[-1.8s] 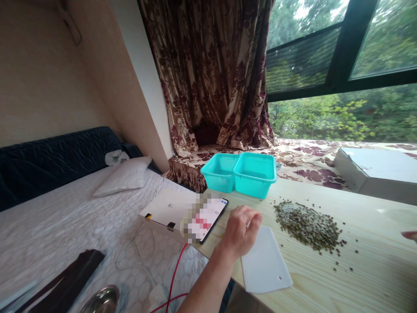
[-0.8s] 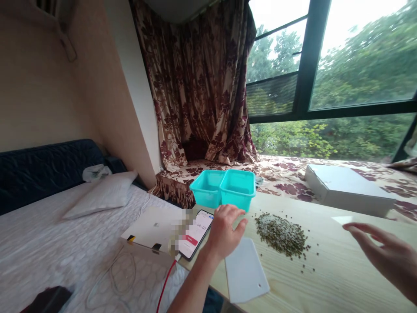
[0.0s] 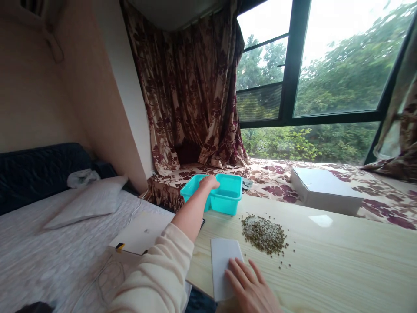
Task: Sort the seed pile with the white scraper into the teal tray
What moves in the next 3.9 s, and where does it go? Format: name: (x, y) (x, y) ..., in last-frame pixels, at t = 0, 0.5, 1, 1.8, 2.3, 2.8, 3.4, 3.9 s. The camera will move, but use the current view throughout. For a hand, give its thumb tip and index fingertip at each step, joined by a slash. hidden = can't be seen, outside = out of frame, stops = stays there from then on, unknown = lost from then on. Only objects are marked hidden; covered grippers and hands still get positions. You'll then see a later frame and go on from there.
teal two-compartment tray: (212, 192) (216, 188) (232, 180) outside (259, 300) outside outside outside
white plastic scraper: (227, 267) (259, 232) (296, 192) (405, 274) (390, 264) (367, 255) (377, 260) (393, 287)
left hand: (219, 183)/(215, 180) (220, 183)/(216, 181) (230, 175)/(225, 177) (237, 279)/(228, 270) (251, 265)/(244, 258) outside outside outside

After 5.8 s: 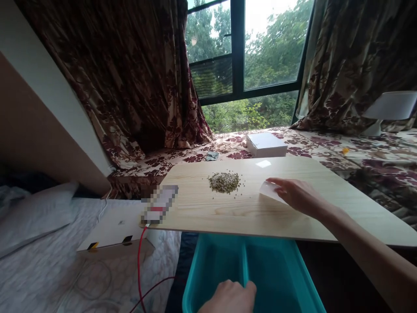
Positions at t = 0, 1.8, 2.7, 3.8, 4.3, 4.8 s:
teal two-compartment tray: (246, 278) (240, 259) (240, 252) stops
white plastic scraper: (276, 192) (276, 189) (258, 189) (247, 187) (256, 186) (256, 187)
left hand: outside/(252, 298) (247, 284)/(248, 258) (197, 180)/(198, 178) (197, 180)/(198, 178) (197, 180)/(198, 178) (200, 182)/(200, 178)
right hand: (279, 189)/(266, 180) (281, 185)/(282, 183) (265, 187)/(265, 185) (252, 184)/(252, 182) (262, 183)/(262, 181) (261, 183)/(262, 182)

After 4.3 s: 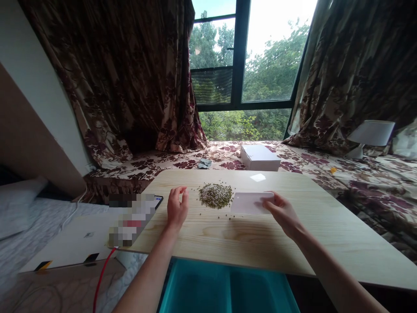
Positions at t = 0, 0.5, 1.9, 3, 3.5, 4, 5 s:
white plastic scraper: (251, 203) (252, 205) (253, 204) (218, 205) (227, 215) (234, 220) (249, 254)
left hand: (186, 191)/(187, 189) (189, 193)/(189, 189) (181, 204)/(180, 200) stops
right hand: (259, 201)/(259, 198) (257, 202)/(258, 200) (259, 200)/(261, 198) (231, 201)/(228, 199) (240, 208)/(238, 205) (247, 213)/(244, 210) (265, 239)/(262, 235)

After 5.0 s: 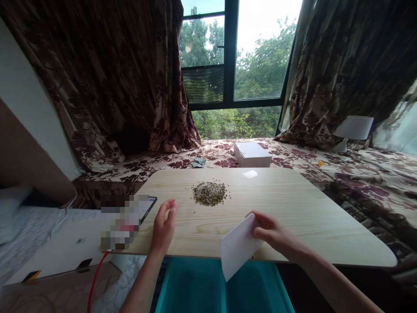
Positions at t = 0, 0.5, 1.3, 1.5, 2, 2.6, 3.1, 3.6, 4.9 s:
white plastic scraper: (240, 246) (271, 239) (246, 191) (246, 191) (246, 199) (240, 195) (238, 195) (240, 196) (231, 198)
right hand: (255, 231)/(252, 228) (286, 237)/(280, 230) (253, 188)/(254, 186) (252, 189)/(253, 188) (255, 197)/(254, 194) (249, 193)/(248, 189) (246, 192)/(245, 189) (248, 193)/(247, 190) (240, 196)/(239, 194)

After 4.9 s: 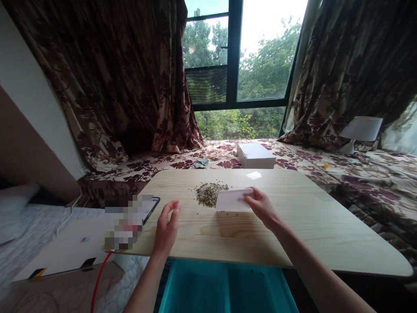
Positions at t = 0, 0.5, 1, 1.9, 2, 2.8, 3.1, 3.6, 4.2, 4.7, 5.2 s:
white plastic scraper: (235, 200) (236, 203) (239, 212) (262, 211) (261, 208) (268, 240) (254, 195) (246, 194) (244, 195) stops
right hand: (244, 198)/(243, 196) (246, 200)/(245, 198) (251, 206)/(249, 204) (274, 212)/(273, 208) (273, 208)/(272, 205) (281, 226)/(277, 224) (264, 196)/(263, 194) (253, 191)/(253, 190) (251, 193)/(252, 191) (252, 195)/(251, 193) (254, 196)/(252, 194)

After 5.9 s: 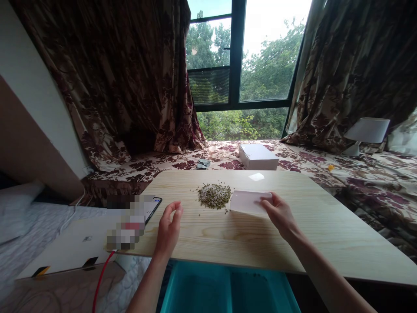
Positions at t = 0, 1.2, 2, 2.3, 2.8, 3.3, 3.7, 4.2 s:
white plastic scraper: (250, 203) (237, 200) (230, 205) (232, 207) (227, 206) (225, 208) (232, 217) (230, 225)
right hand: (260, 201)/(258, 198) (247, 198)/(245, 196) (241, 199)/(238, 199) (242, 201)/(241, 200) (239, 199)/(237, 197) (237, 201)/(236, 200) (243, 206)/(240, 203) (240, 208)/(236, 206)

